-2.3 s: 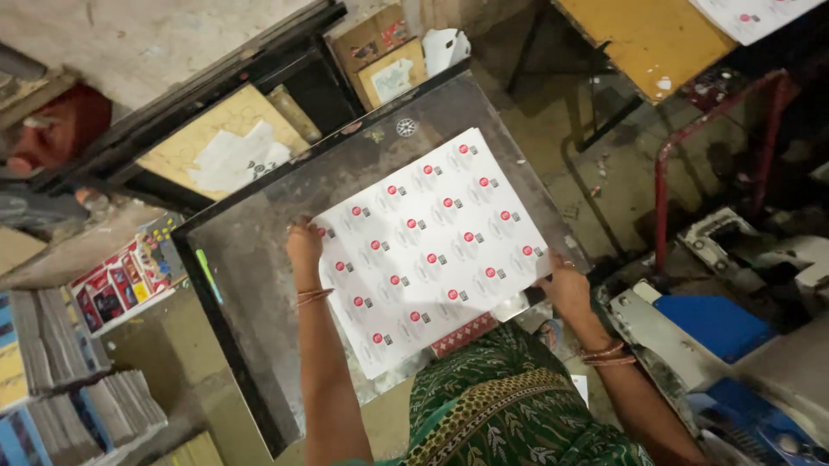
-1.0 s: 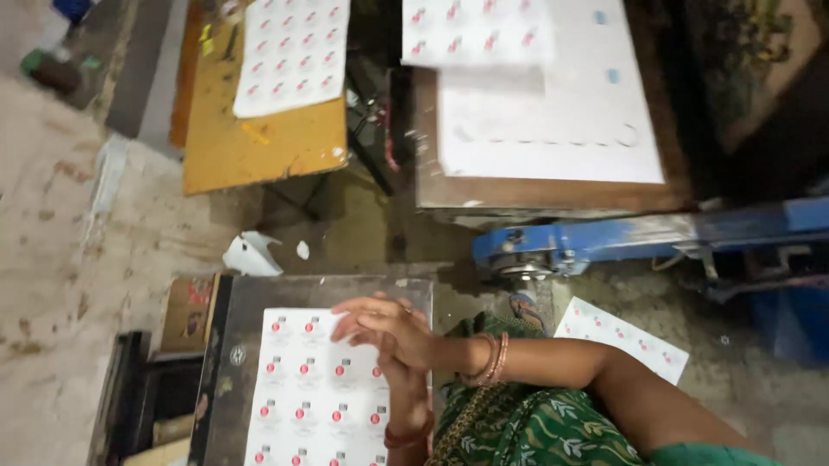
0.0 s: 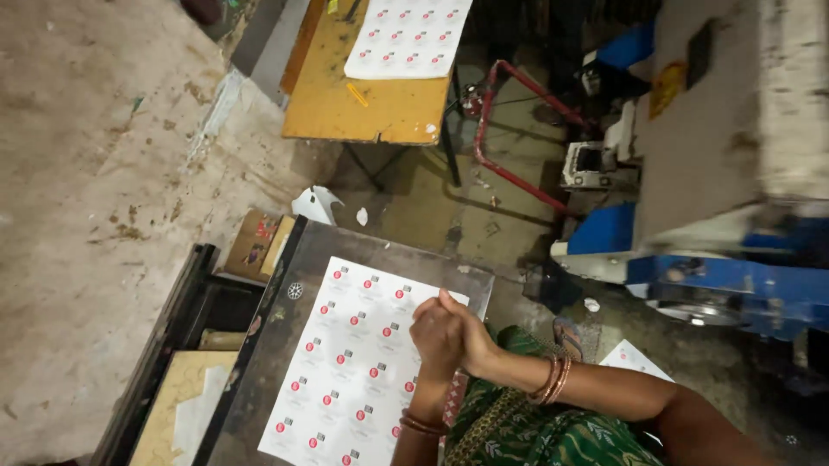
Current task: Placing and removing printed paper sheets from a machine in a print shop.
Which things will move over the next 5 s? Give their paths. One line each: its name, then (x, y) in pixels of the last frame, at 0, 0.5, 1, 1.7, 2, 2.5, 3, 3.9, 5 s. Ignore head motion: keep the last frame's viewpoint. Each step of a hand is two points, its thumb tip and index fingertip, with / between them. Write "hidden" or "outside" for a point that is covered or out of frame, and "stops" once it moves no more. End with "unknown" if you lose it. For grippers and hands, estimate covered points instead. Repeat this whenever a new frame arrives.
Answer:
printed label sheet: hidden hidden hidden (510, 222) (369, 349) (368, 379) (360, 361) (360, 361) hidden
printed label sheet: (408, 36) (408, 36) (408, 36) (408, 36) hidden hidden hidden (624, 121) (378, 365)
left hand: (450, 316)/(452, 325) (418, 288)/(426, 283) (440, 285)/(443, 282) (425, 295)/(421, 279) (325, 440)/(314, 427) (284, 434)/(263, 438) (311, 384)/(292, 387) (494, 254)/(485, 241) (289, 411)/(282, 416)
right hand: (445, 291)/(419, 317) (731, 462)/(623, 440) outside (481, 301)/(471, 287) (449, 339)/(437, 328) (472, 333)/(443, 294) (482, 324)/(473, 295) (554, 195)/(580, 177) (469, 321)/(453, 285)

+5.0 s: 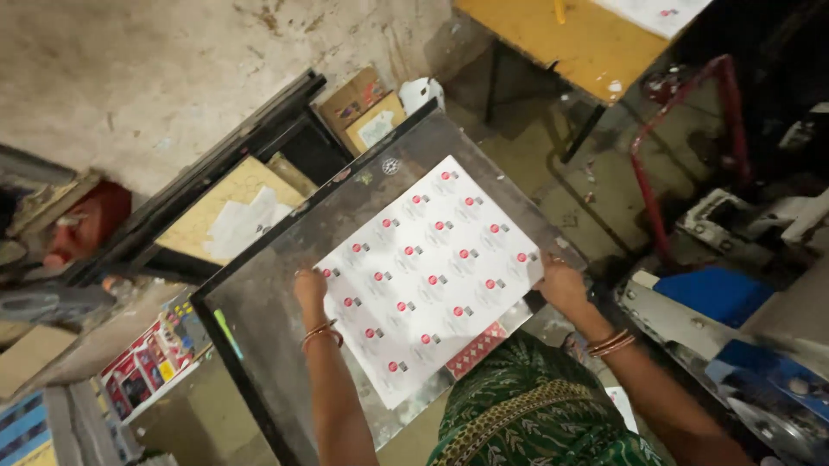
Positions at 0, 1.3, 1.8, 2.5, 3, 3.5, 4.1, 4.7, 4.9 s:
printed label sheet: (425, 274) (468, 239) (468, 239) hidden hidden hidden hidden hidden hidden
printed label sheet: hidden outside (541, 204) (433, 273) (458, 250) (458, 250) (458, 250) hidden hidden
printed label sheet: (654, 13) (654, 13) (654, 13) hidden hidden outside (691, 200) (441, 274) (438, 276)
left hand: (318, 264)/(308, 264) (623, 248)/(616, 229) (425, 253)/(414, 246) (327, 262)/(321, 253) (342, 255)/(325, 248) (556, 228)/(554, 213) (537, 227)/(526, 225) (327, 295)/(307, 298) (323, 275)/(304, 269)
right hand: (537, 289)/(543, 248) (820, 224)/outside (579, 273)/(571, 257) (565, 295)/(551, 250) (564, 290)/(570, 255) outside (622, 269)/(626, 246) (524, 304)/(518, 271) (549, 296)/(552, 244)

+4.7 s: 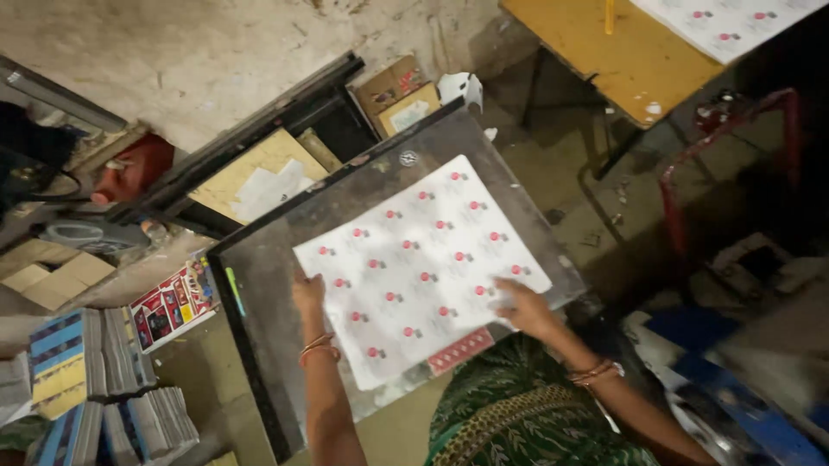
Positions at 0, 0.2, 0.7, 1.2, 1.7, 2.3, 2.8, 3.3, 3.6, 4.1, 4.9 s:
printed label sheet: (417, 269) (414, 271) (418, 265) (519, 262) (519, 262) hidden hidden hidden hidden hidden hidden
printed label sheet: outside outside outside outside (771, 283) (426, 279) (424, 280) (441, 253) (441, 253) (441, 253) hidden
printed label sheet: (725, 23) (725, 23) (725, 23) (725, 23) (725, 23) hidden hidden hidden hidden outside (425, 292)
left hand: (318, 272)/(300, 272) (318, 252)/(301, 244) (354, 236)/(342, 225) (544, 253)/(547, 235) (589, 279)/(585, 265) (343, 293)/(338, 288) (318, 250)/(311, 251) (432, 246)/(420, 232) (562, 274)/(562, 255) (597, 282)/(595, 265) (327, 298)/(317, 299)
right hand: (497, 311)/(497, 278) (524, 306)/(535, 257) (549, 284)/(556, 272) outside (693, 277)/(737, 281) (512, 312)/(512, 293) (530, 317)/(543, 273) (578, 330)/(588, 315) outside (758, 269)/(804, 285) (504, 329)/(505, 301)

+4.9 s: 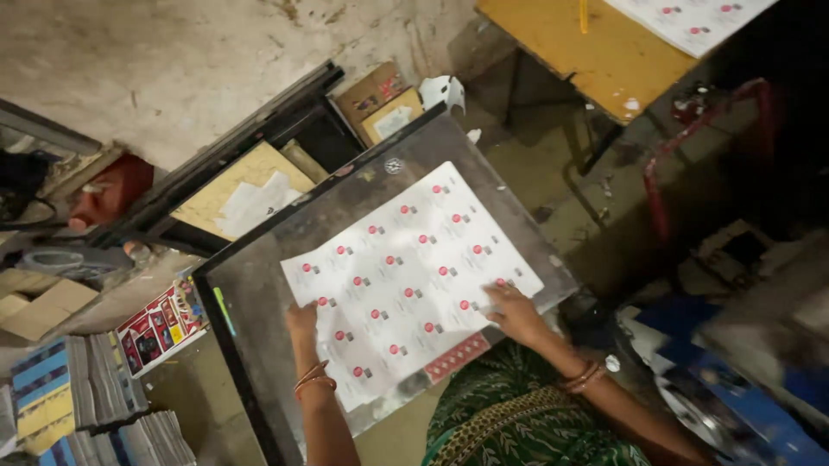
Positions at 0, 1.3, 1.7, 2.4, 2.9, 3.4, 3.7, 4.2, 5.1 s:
printed label sheet: (408, 282) (558, 240) (558, 240) hidden hidden hidden hidden hidden hidden
printed label sheet: hidden outside outside (421, 282) (427, 278) (451, 250) (451, 250) (451, 250) hidden
printed label sheet: (686, 21) (686, 21) (686, 21) hidden hidden hidden outside (804, 260) (424, 276)
left hand: (315, 296)/(305, 297) (536, 232)/(531, 214) (616, 268)/(612, 250) (333, 296)/(323, 304) (316, 253)/(314, 259) (460, 251)/(452, 234) (548, 253)/(540, 230) (628, 255)/(628, 249) (319, 266)/(298, 259)
right hand: (489, 314)/(489, 286) outside (708, 255)/(749, 241) (506, 313)/(503, 288) (537, 302)/(547, 266) (611, 313)/(612, 306) outside (693, 257)/(718, 253) (538, 310)/(544, 255)

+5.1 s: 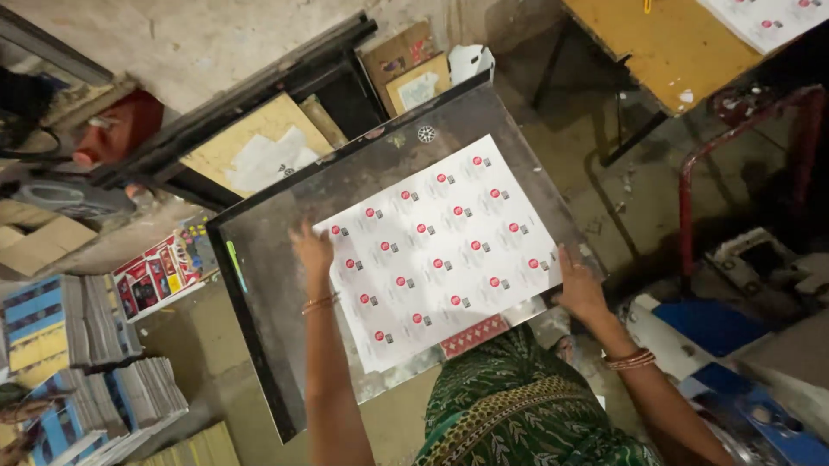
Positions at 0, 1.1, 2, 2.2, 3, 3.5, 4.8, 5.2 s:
printed label sheet: (434, 252) (486, 233) (486, 233) hidden hidden hidden hidden hidden
printed label sheet: outside outside (488, 237) (439, 276) (482, 244) (482, 244) hidden hidden
printed label sheet: (767, 19) (767, 19) (767, 19) (767, 19) (767, 19) (767, 19) (447, 270) (456, 268)
left hand: (326, 232)/(306, 222) (549, 237)/(552, 222) (393, 252)/(380, 247) (345, 276)/(326, 273) (375, 232)/(357, 222) (580, 247)/(583, 227) (342, 265)/(311, 255) (341, 230)/(330, 225)
right hand: (548, 298)/(561, 244) outside (551, 289)/(551, 269) (529, 306)/(529, 281) (576, 309)/(593, 278) outside (546, 308)/(555, 265) (563, 300)/(578, 271)

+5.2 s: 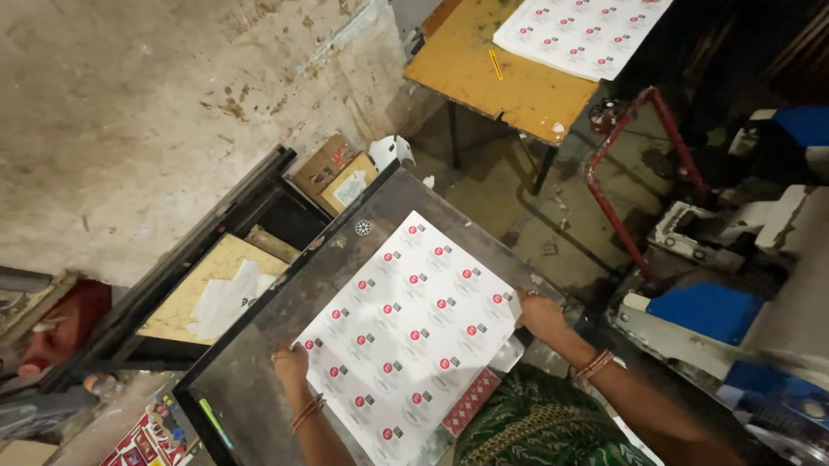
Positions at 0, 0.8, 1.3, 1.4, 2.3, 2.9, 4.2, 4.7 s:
printed label sheet: (404, 334) (727, 240) (727, 240) (727, 240) hidden hidden hidden hidden
printed label sheet: (576, 29) (576, 29) (707, 229) (616, 239) (416, 336) (405, 303) hidden hidden
printed label sheet: (583, 32) (583, 32) (583, 32) (583, 32) hidden hidden (401, 305) (417, 327)
left hand: (298, 338)/(287, 337) (498, 265)/(490, 250) (567, 281)/(554, 259) (542, 277)/(530, 261) (311, 329)/(300, 329) (408, 296)/(396, 285) (340, 338)/(332, 343) (306, 339)/(276, 338)
right hand: (518, 323)/(519, 292) outside (642, 247)/(641, 237) (552, 283)/(544, 272) (532, 320)/(520, 282) (564, 323)/(567, 301) (516, 319)/(507, 304) (534, 322)/(521, 265)

